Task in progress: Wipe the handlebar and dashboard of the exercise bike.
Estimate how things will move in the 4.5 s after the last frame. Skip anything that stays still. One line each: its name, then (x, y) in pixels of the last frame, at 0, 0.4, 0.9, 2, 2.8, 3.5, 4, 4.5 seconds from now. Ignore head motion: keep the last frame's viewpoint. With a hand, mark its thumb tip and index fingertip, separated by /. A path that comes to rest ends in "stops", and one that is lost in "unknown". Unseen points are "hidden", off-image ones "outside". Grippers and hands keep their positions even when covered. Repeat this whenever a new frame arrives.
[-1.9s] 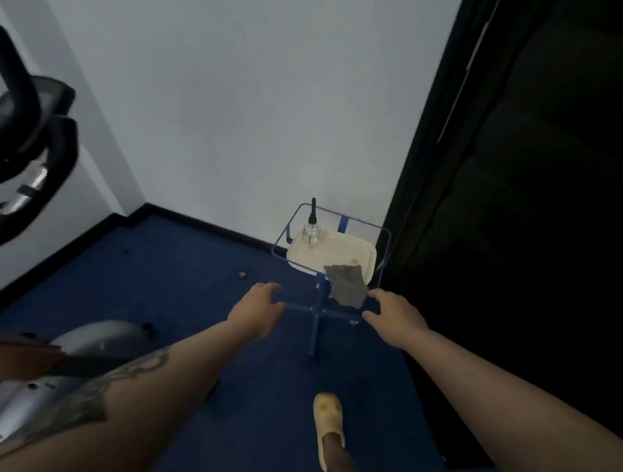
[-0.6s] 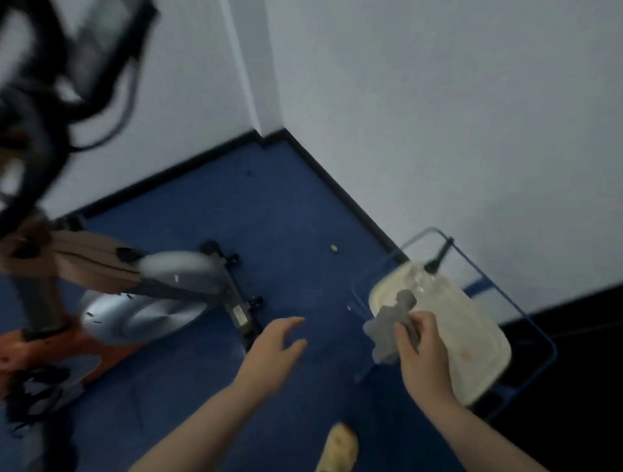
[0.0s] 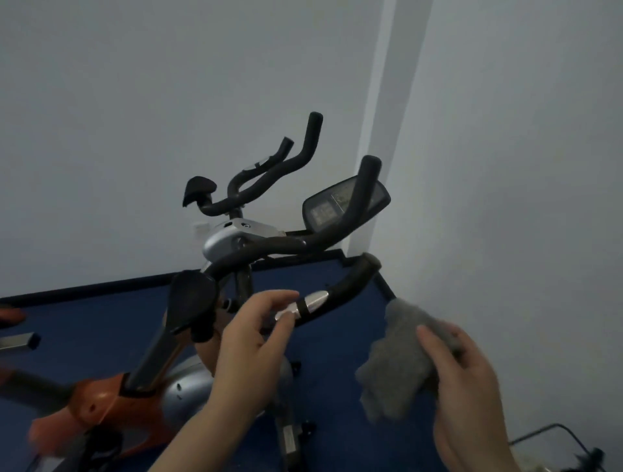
gray rag: (399, 358) (365, 268) (258, 322) (249, 288) (208, 286) (207, 300) (206, 317) (195, 278)
left hand: (288, 313)/(297, 295) (249, 291)/(259, 275) (189, 295)/(195, 274) (187, 273)/(199, 265) (155, 286)/(179, 273) (140, 293)/(171, 281) (134, 282)/(174, 279) (157, 265)/(182, 265)
right hand: (419, 331)/(415, 323) (326, 298)/(328, 283) (257, 317)/(264, 301) (240, 269)/(251, 281) (196, 290)/(195, 291) (196, 297)/(198, 274) (166, 290)/(172, 289) (185, 271)/(191, 256)

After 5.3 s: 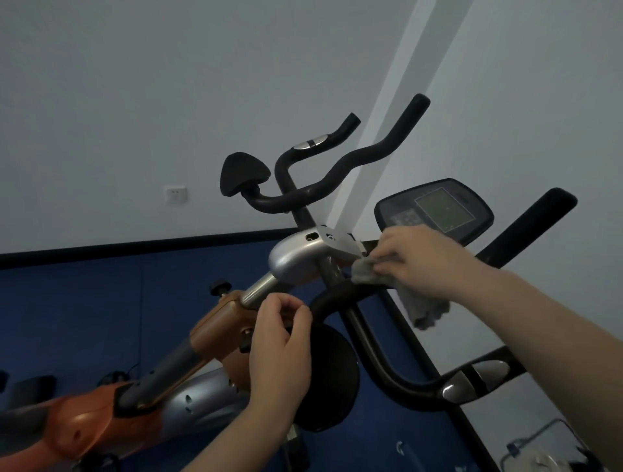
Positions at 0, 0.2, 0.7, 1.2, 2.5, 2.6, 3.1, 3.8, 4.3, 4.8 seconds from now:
gray rag: (409, 292) (310, 297) (368, 294) (429, 278) (554, 236) (566, 268) (356, 269) (345, 275) (346, 295) (337, 286)
left hand: (306, 308)/(309, 309) (306, 307)/(309, 312) (333, 300)/(339, 295) (402, 265)/(407, 255) (414, 272)/(419, 263) (404, 265)/(415, 260) (323, 291)/(335, 285) (309, 307)/(314, 311) (307, 310)/(314, 312) (303, 306)/(310, 308)
right hand: (367, 263)/(364, 267) (300, 291)/(294, 287) (363, 281)/(355, 271) (430, 279)/(417, 268) (570, 199)/(562, 179) (590, 220)/(577, 231) (360, 272)/(361, 271) (335, 253)/(344, 260) (336, 276)/(333, 272) (322, 265)/(311, 260)

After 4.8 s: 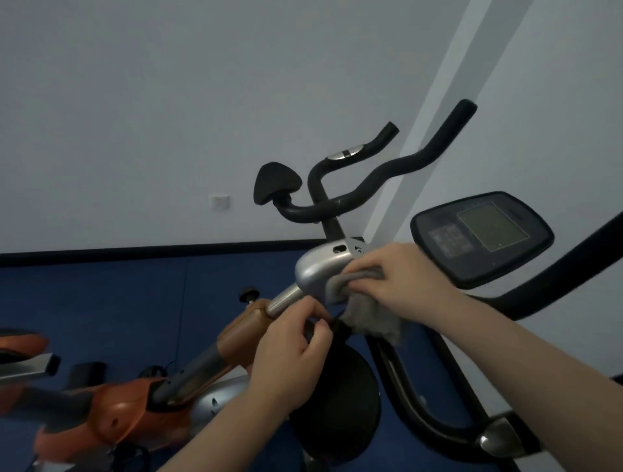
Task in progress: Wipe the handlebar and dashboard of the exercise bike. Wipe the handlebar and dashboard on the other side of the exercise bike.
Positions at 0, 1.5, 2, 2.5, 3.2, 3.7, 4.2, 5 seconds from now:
gray rag: (362, 305) (361, 200) (337, 213) (355, 239) (307, 293) (60, 410) hidden hidden
left hand: (324, 323)/(332, 325) (295, 215)/(301, 221) (300, 236)/(309, 236) (310, 259)/(321, 246) (287, 278)/(292, 261) outside unknown
right hand: (347, 281)/(336, 275) (367, 180)/(362, 165) (341, 202)/(338, 192) (363, 246)/(360, 235) (312, 289)/(291, 289) (60, 407)/(39, 408) unknown

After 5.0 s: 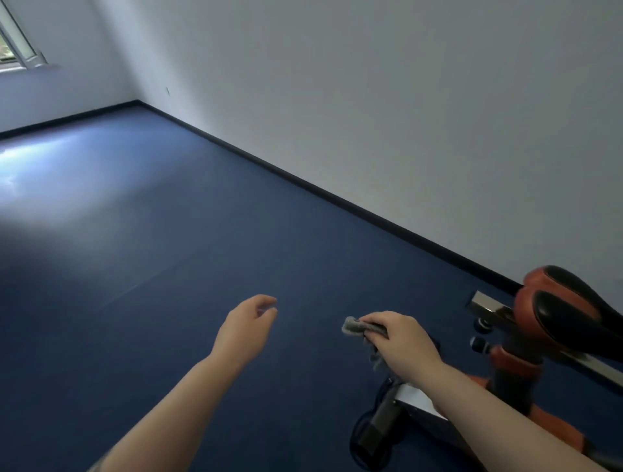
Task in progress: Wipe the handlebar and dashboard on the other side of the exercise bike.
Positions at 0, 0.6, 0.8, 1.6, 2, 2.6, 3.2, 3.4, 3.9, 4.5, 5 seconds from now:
gray rag: (362, 331) (359, 213) (382, 206) (516, 188) (598, 193) outside outside outside outside outside outside
left hand: (272, 308)/(277, 299) (321, 199)/(328, 198) (357, 192)/(364, 193) (485, 178)/(492, 184) (570, 184)/(578, 190) outside outside outside outside outside outside
right hand: (367, 328)/(355, 329) (360, 212)/(359, 208) (380, 203)/(388, 196) (518, 186)/(519, 185) (602, 193)/(603, 190) outside outside outside outside outside outside

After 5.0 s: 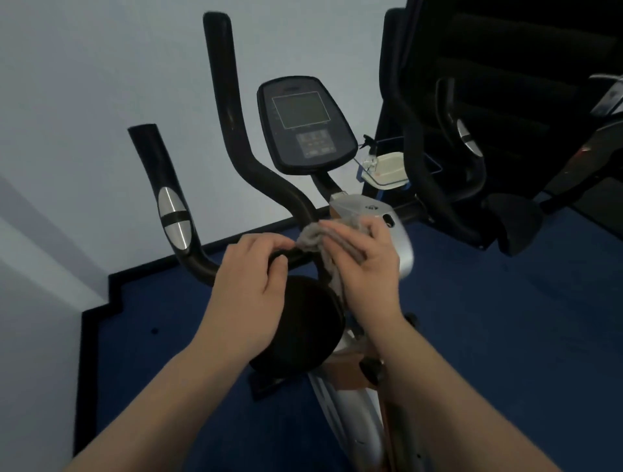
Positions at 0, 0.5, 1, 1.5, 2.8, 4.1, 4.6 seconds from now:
gray rag: (326, 243) (339, 246) (323, 234) (298, 215) (242, 83) (219, 32) (225, 61)
left hand: (284, 256)/(300, 242) (277, 254)/(293, 241) (278, 255)/(292, 242) (270, 254)/(283, 244) (145, 106)/(166, 104) (139, 110)/(168, 110) (143, 110)/(172, 116)
right hand: (327, 244)/(324, 220) (340, 226)/(347, 208) (321, 221)/(324, 216) (283, 208)/(289, 208) (245, 47)/(253, 51) (211, 4)/outside (231, 9)/outside

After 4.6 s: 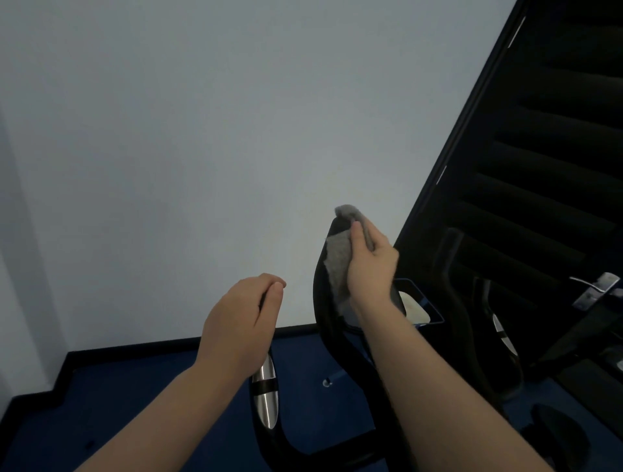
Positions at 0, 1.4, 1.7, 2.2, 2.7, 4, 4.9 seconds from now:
gray rag: (341, 251) (331, 314) (349, 356) (407, 456) (330, 436) (262, 293) (274, 392)
left hand: (273, 283)/(287, 285) (279, 287)/(290, 282) (276, 290)/(291, 284) (266, 293)/(281, 283) (250, 291)/(278, 286) (215, 279)/(247, 288) (255, 365)/(288, 333)
right hand: (359, 222)/(355, 209) (337, 296)/(339, 318) (351, 341)/(353, 353) (413, 452)/(405, 454) (327, 423)/(334, 423) (261, 294)/(257, 278) (263, 409)/(278, 397)

